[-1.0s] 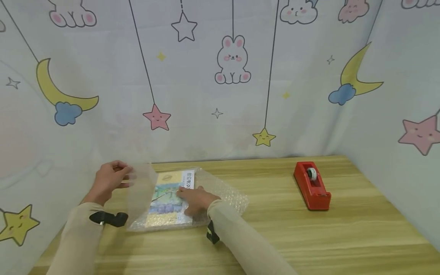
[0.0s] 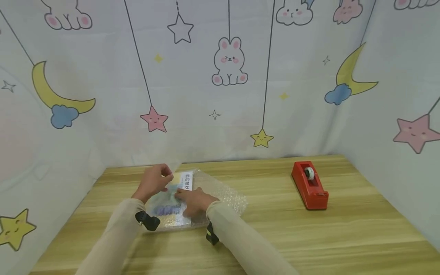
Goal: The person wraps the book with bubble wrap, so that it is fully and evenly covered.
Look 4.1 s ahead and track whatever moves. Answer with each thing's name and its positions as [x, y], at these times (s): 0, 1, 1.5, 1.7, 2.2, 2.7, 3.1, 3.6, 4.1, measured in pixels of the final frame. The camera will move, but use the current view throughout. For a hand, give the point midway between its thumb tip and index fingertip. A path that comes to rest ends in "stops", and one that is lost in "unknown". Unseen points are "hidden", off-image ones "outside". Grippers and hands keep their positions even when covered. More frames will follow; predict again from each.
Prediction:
left hand: [170, 176] [170, 184] [165, 192] [165, 192] [164, 196] stops
right hand: [177, 202] [177, 202] [177, 202] [177, 202] [177, 203] [177, 202] [179, 206] [204, 196] [232, 187]

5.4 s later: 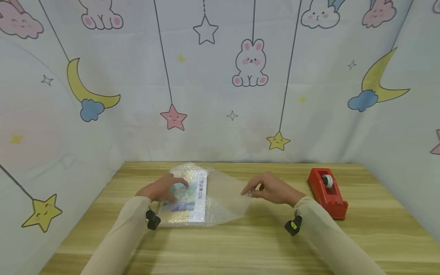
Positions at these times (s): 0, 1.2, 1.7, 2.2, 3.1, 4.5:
clear bubble wrap sheet: [201, 196] [191, 196] [186, 197] stops
right hand: [241, 193] [216, 181] [188, 180] [167, 193] [164, 204] [187, 198]

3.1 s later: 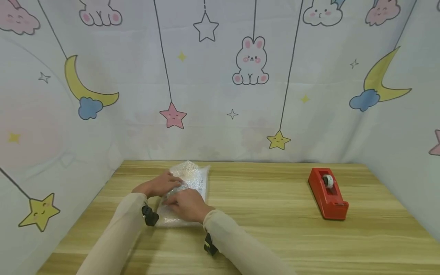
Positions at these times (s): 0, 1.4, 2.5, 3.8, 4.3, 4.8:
right hand: [163, 204] [186, 197] [266, 192] [331, 198] [330, 195] [325, 170]

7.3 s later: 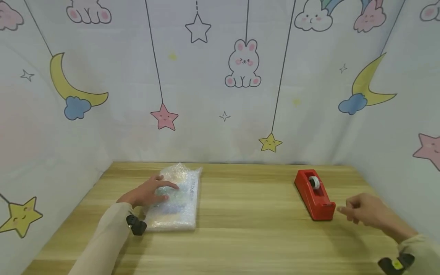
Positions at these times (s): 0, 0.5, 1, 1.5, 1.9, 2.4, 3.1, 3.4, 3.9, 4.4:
piece of clear tape: [335, 208] [310, 195] [259, 197] [214, 186] [183, 183] [173, 188] [173, 188] [174, 189] [175, 189] hidden
left hand: [170, 192] [171, 192] [169, 191] [166, 196] [164, 198] [164, 199] [168, 192] stops
right hand: [336, 209] [308, 198] [258, 197] [213, 187] [183, 185] [172, 188] [174, 190] [173, 190] [180, 184] unknown

